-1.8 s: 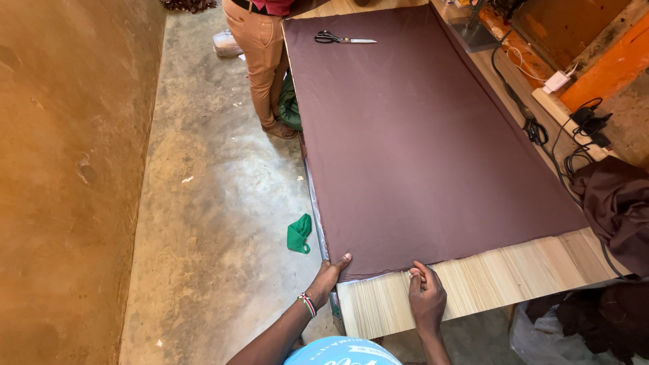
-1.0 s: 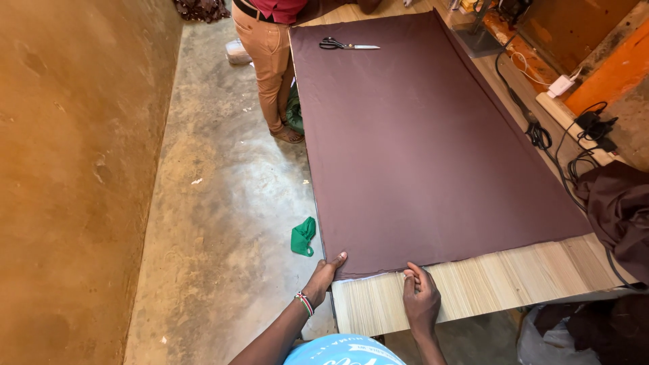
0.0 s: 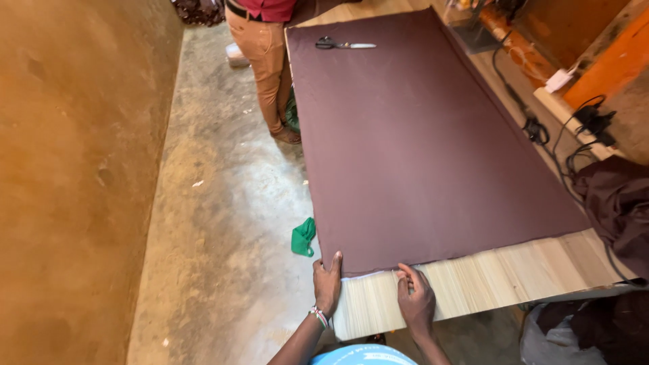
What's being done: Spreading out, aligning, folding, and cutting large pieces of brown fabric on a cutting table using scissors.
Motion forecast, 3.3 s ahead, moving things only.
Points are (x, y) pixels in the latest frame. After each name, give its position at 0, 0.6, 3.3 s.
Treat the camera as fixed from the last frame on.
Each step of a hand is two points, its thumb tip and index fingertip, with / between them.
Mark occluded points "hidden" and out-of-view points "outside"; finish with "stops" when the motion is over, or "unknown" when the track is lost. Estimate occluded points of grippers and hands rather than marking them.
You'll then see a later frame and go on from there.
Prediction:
right hand: (405, 278)/(400, 268) (401, 275)/(399, 266) outside

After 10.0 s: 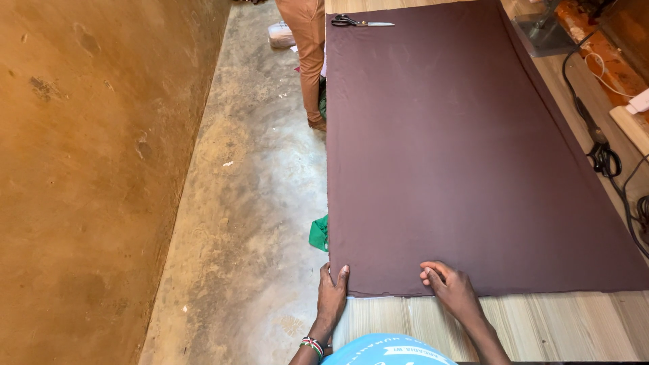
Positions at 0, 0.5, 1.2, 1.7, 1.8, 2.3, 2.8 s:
right hand: (428, 270)/(421, 268) (396, 292)/(393, 299) (391, 297)/(387, 320) (403, 304)/(386, 310) (414, 296)/(389, 301) (411, 294)/(392, 297) unknown

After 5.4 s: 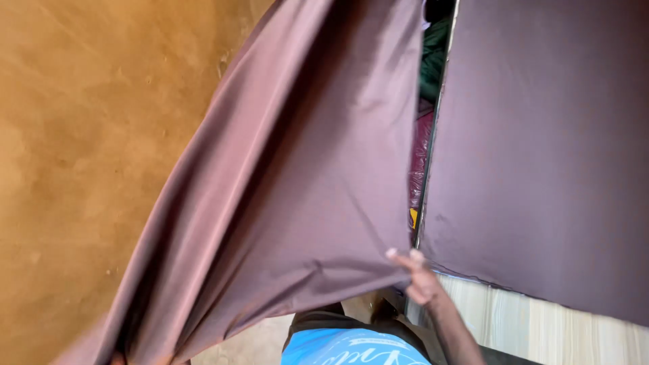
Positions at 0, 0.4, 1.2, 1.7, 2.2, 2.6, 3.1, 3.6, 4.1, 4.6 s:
large brown fabric sheet: (289, 177) (321, 197) (320, 167) (373, 151) (364, 107) (373, 112) (386, 121) (385, 122) (369, 106) (365, 109)
right hand: (389, 253)/(399, 253) (390, 239)/(350, 253) (388, 280)/(390, 282) (399, 263)/(392, 266) (349, 271)/(360, 283) (371, 252)/(370, 259) (433, 217)/(440, 216) (375, 233)/(375, 230) (358, 235)/(362, 235) (344, 243)/(347, 247)

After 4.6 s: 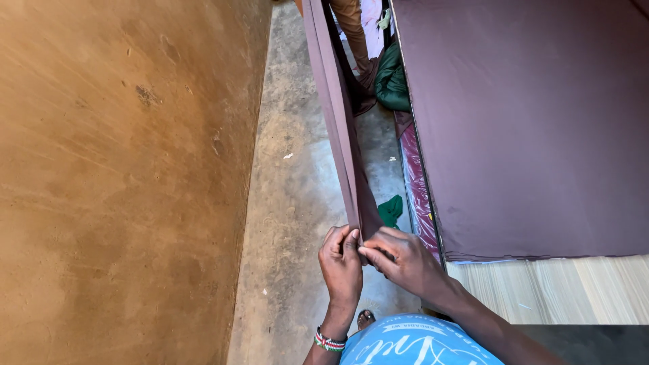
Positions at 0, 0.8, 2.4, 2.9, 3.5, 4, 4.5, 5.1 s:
large brown fabric sheet: (340, 127) (342, 144) (332, 198) (175, 182) (290, 135) (468, 107) (541, 104) (540, 104)
left hand: (353, 231)/(360, 231) (355, 244)/(361, 247) (300, 281)/(304, 292) unknown
right hand: (362, 250)/(367, 254) (361, 257)/(369, 262) (370, 224)/(372, 224) (343, 278)/(341, 278) (463, 254)/(467, 250) outside outside outside

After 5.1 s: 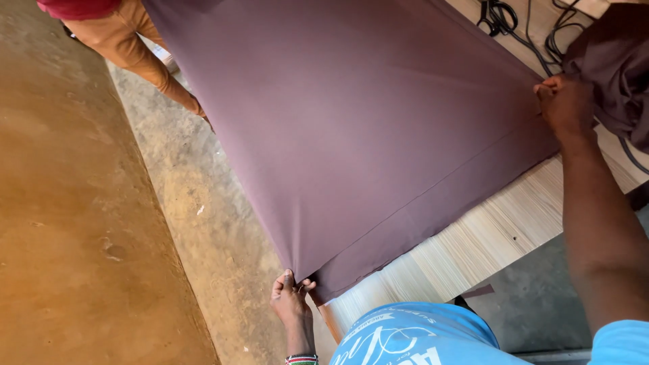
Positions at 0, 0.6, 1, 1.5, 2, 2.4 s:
large brown fabric sheet: (335, 101) (340, 123) (342, 128) (348, 139) (360, 152) (360, 136)
left hand: (287, 273)/(290, 278) (303, 286)/(301, 290) (308, 292)/(307, 297) (313, 293)/(315, 296) (311, 298)/(311, 302) (309, 300)/(306, 301)
right hand: (539, 88)/(541, 90) (583, 108)/(574, 110) (593, 114)/(581, 119) (597, 118)/(587, 120) unknown

